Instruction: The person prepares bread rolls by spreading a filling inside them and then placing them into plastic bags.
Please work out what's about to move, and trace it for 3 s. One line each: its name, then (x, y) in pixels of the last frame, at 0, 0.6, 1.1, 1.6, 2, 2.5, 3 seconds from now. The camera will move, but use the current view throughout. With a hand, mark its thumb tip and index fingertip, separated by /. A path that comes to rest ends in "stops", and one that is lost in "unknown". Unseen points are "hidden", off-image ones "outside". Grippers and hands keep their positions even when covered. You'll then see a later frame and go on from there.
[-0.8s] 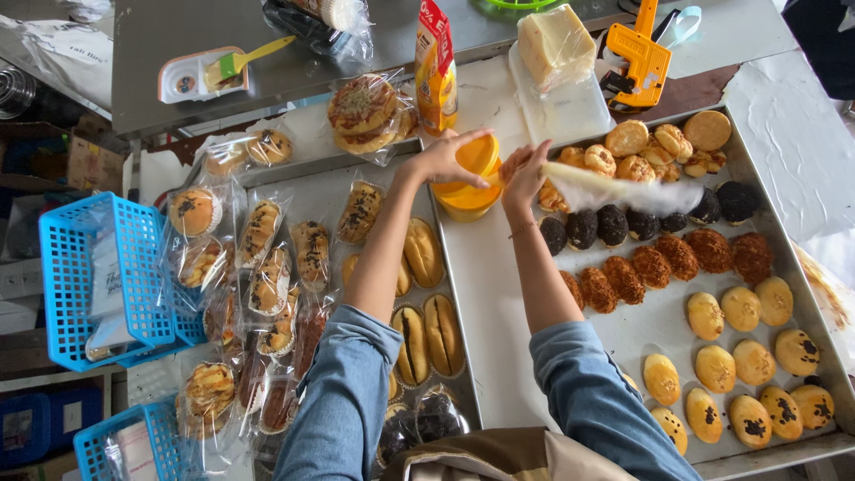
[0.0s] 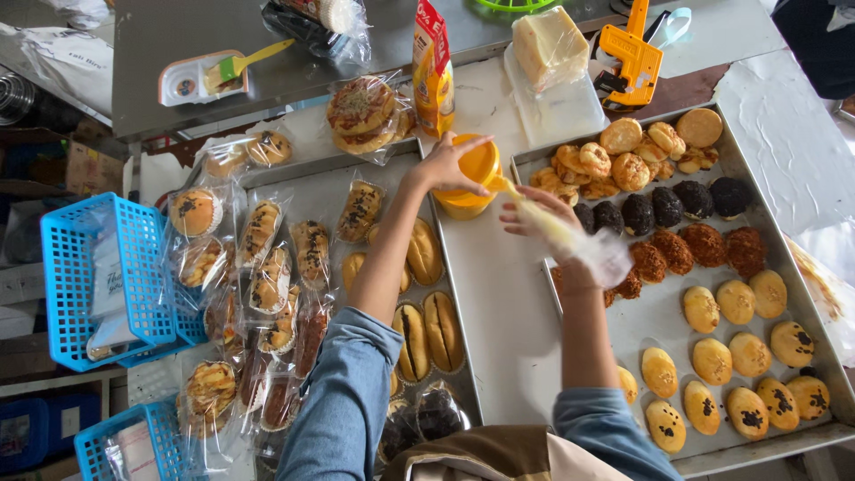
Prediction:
clear plastic piping bag with pale filling: (568, 237) (579, 256) (594, 234) (613, 209) (552, 273) (547, 268) (545, 269)
left hand: (483, 198)/(490, 135) (490, 204)/(498, 143) (492, 206)/(500, 146) (494, 209)/(505, 147) (497, 215)/(506, 150) stops
right hand: (529, 210)/(514, 192) (523, 210)/(529, 212) (530, 199)/(532, 193) (518, 191)/(524, 191) (518, 196)/(519, 193) (511, 189)/(521, 179) (519, 194)/(524, 184)

